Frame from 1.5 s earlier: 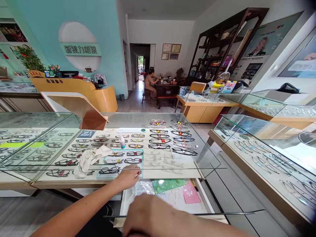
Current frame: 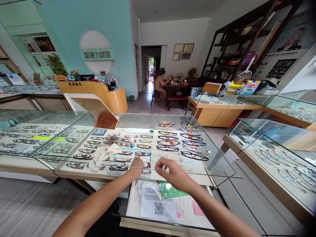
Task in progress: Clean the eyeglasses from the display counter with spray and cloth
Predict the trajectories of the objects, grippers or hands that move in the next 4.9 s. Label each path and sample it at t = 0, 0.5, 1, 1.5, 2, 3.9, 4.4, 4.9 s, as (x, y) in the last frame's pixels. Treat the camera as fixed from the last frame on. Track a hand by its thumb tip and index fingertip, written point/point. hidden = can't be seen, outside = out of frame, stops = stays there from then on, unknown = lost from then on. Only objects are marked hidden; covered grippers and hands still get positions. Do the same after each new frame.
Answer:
small white spray bottle: (131, 141) (133, 137) (224, 141) (219, 145) (219, 146) (227, 151) stops
thin-framed eyeglasses bunch with red tags: (144, 169) (148, 194) (148, 153) (146, 141) (146, 142) (145, 138) stops
dark eyeglasses bunch with yellow and red tags: (143, 155) (143, 155) (143, 155) (143, 155) (143, 155) hidden hidden (151, 151)
left hand: (142, 169)/(143, 169) (142, 200)/(141, 197) (142, 157)/(141, 158) (141, 144)/(140, 143) (141, 146)/(141, 142) unknown
right hand: (155, 169)/(156, 172) (130, 140)/(130, 141) (220, 136)/(218, 137) (218, 140)/(215, 146) (219, 140)/(215, 145) (220, 145)/(221, 153) stops

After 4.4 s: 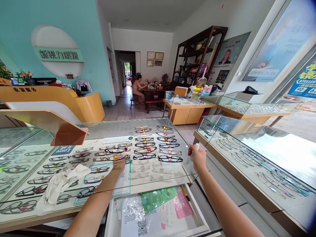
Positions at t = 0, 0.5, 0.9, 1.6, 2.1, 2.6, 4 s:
small white spray bottle: (195, 148) (195, 147) (194, 148) (194, 149) (194, 148) (193, 148) (180, 159)
dark eyeglasses bunch with yellow and red tags: hidden (130, 161) (138, 203) (123, 136) (124, 139) (123, 141) (121, 141)
right hand: (189, 144)/(191, 151) (189, 144)/(191, 151) (187, 144)/(190, 151) (187, 145)/(190, 150) (186, 144)/(189, 150) (186, 144)/(188, 150) (174, 148)/(174, 157)

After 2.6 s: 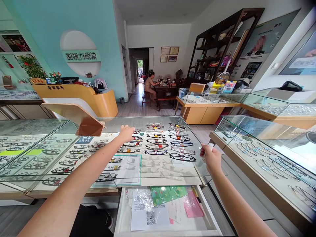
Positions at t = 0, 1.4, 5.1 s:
small white spray bottle: (209, 149) (194, 157) (70, 150)
left hand: (132, 138)/(133, 135) (148, 150)/(150, 145) (76, 150)/(77, 151)
right hand: (200, 143)/(203, 151) (188, 146)/(187, 155) (136, 124)/(137, 126)

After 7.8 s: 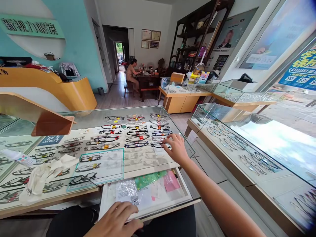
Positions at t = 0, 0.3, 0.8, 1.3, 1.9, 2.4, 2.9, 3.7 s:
black-framed eyeglasses: (160, 145) (160, 145) (160, 145) (157, 144) (159, 142) (110, 110) (109, 118) (118, 119)
white drawer with wooden front: (139, 190) (144, 189) (142, 184) (136, 181) stops
right hand: (163, 144)/(162, 143) (163, 140)/(163, 137) (170, 137)/(169, 137) (164, 143)/(162, 144) (165, 141)/(160, 141) (120, 118)/(112, 115) (117, 119)/(118, 119) (121, 119)/(125, 123)

